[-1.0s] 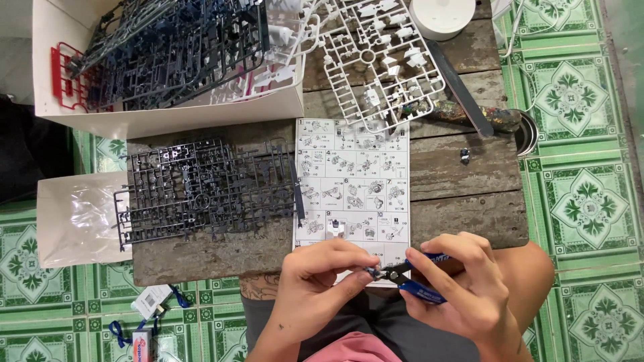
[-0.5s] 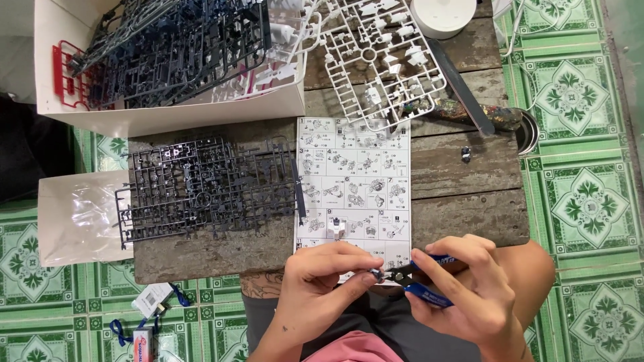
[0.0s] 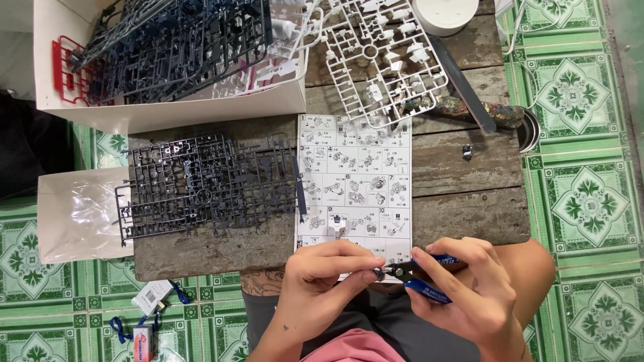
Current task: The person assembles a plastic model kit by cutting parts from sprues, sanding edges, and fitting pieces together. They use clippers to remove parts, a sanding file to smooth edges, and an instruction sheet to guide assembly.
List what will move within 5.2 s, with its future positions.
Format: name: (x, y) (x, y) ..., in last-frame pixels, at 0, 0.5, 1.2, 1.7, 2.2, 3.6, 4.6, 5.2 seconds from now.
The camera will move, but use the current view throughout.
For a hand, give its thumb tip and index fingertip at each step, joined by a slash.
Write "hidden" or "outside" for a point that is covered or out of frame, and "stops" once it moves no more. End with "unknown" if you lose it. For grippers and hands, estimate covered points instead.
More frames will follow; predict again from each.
blue-handled clippers: (420, 276) (396, 209) stops
black sanding file: (463, 86) (463, 86) (476, 76) (413, 253) (404, 271) (402, 270) (402, 273) (395, 270)
small dark plastic model part: (378, 273) (367, 254) (367, 244) (380, 265) (383, 276) (369, 272) stops
left hand: (375, 272)/(382, 261) (364, 253)/(365, 247) (365, 248)/(366, 237) (376, 267)/(377, 258) (380, 270)/(376, 269) (367, 266)/(363, 261) (367, 270)/(362, 263) (365, 267)/(358, 265)
right hand: (411, 282)/(417, 251) (388, 223)/(397, 188) (498, 97)/(501, 87) (443, 260)/(436, 239) (432, 270)/(423, 252) (430, 270)/(418, 253) stops

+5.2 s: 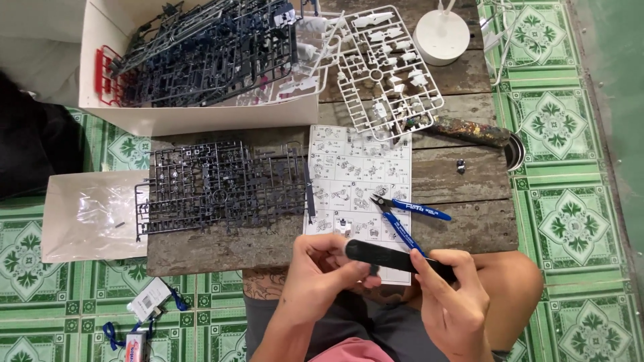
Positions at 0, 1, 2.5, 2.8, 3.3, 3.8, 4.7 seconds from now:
black sanding file: (401, 260) (466, 250) (428, 301) (418, 291) (406, 290) (440, 269) (386, 264)
small dark plastic model part: (373, 269) (388, 274) (398, 273) (396, 270) (395, 271) (386, 275) (380, 276)
left hand: (371, 265)/(364, 263) (384, 277)/(379, 270) (391, 277)/(391, 274) (389, 274)/(389, 272) (385, 273)/(388, 274) (381, 279)/(380, 269) (375, 267)/(371, 268)
right hand: (427, 271)/(418, 253) (429, 263)/(418, 246) (403, 262)/(403, 270) (400, 259)/(400, 268) (400, 262)/(400, 270) (429, 260)/(420, 260) (411, 274)/(406, 260)

